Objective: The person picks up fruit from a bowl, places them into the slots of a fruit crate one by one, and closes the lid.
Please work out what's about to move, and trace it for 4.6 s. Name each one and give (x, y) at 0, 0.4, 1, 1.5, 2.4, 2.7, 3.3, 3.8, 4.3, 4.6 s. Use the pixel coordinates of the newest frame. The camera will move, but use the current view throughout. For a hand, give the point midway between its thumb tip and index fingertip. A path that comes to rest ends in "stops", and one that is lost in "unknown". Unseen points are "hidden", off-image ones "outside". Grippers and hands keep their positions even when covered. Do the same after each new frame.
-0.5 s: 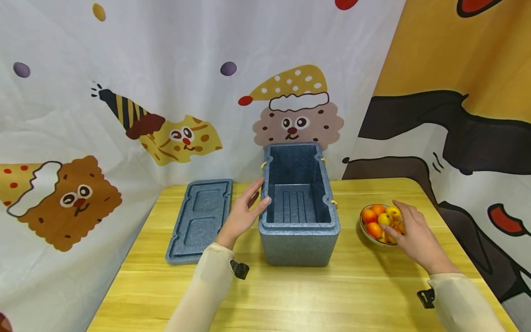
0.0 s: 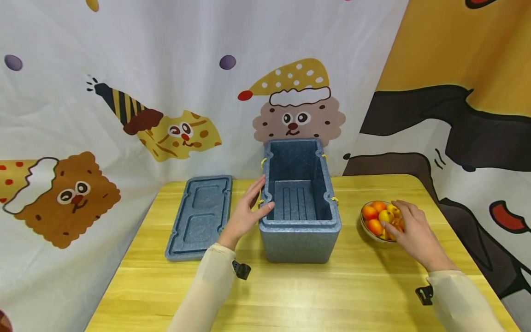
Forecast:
small yellow-orange fruit: hidden (405, 224) (406, 224) (406, 221) (378, 181) (365, 171) (333, 160) (318, 157) (306, 149) (299, 151)
right hand: (390, 214) (396, 219) (404, 224) (406, 219) (378, 179) (364, 171) (333, 158) (318, 156) (306, 149) (301, 150)

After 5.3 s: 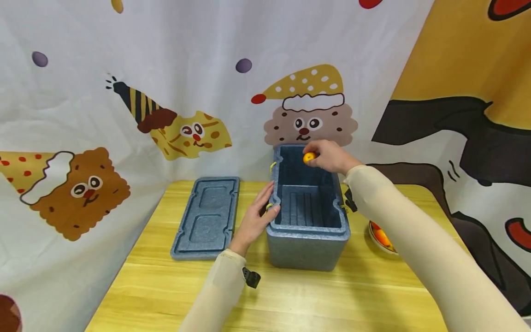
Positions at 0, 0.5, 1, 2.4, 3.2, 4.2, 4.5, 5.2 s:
small yellow-orange fruit: (309, 159) (308, 183) (303, 189) stops
right hand: (307, 158) (306, 159) (307, 159) (379, 166) (408, 203) (406, 222) stops

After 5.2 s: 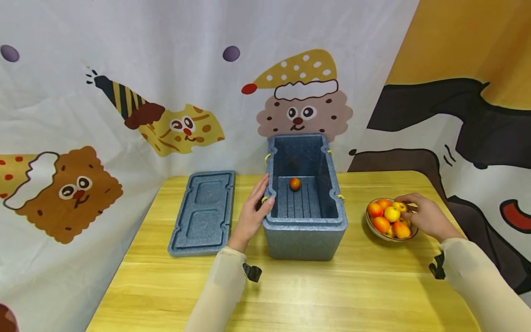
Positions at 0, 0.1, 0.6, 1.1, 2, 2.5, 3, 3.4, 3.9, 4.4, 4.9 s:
small yellow apple: (400, 207) (400, 207) (405, 196) (388, 170) (350, 138) (338, 133) (321, 128) (310, 131) (304, 135) (305, 137) (298, 172)
right hand: (401, 209) (401, 208) (407, 193) (393, 167) (353, 135) (341, 130) (324, 125) (312, 128) (305, 133) stops

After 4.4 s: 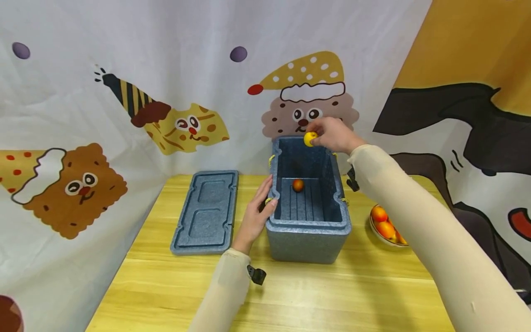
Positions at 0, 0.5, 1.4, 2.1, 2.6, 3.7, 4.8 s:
small yellow apple: (310, 139) (303, 174) (317, 221) hidden hidden hidden hidden
right hand: (311, 136) (309, 137) (324, 135) (344, 141) (354, 149) (399, 185) (401, 209)

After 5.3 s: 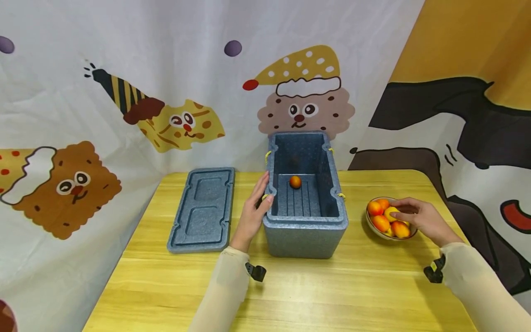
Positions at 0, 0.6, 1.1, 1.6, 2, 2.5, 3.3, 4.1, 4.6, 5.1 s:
small yellow fruit: (392, 214) (392, 215) (398, 208) (397, 194) (389, 178) (373, 161) (350, 138) (313, 134) (306, 137) (308, 137)
right hand: (394, 209) (394, 209) (401, 202) (400, 188) (393, 173) (377, 155) (352, 132) (315, 127) (306, 131) (308, 131)

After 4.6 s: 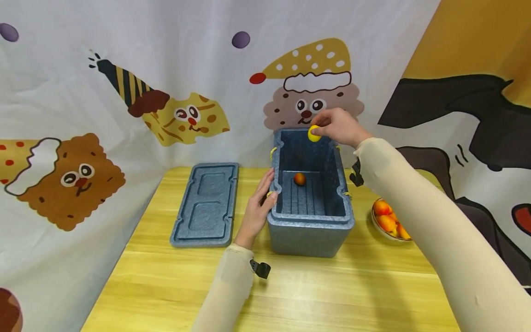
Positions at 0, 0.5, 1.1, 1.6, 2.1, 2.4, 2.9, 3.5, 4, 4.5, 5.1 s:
small yellow fruit: (314, 134) (317, 134) (308, 187) stops
right hand: (313, 128) (316, 128) (320, 128) (328, 131) (349, 132) (365, 138) (384, 162) (381, 187) (380, 200) (381, 209) (381, 211)

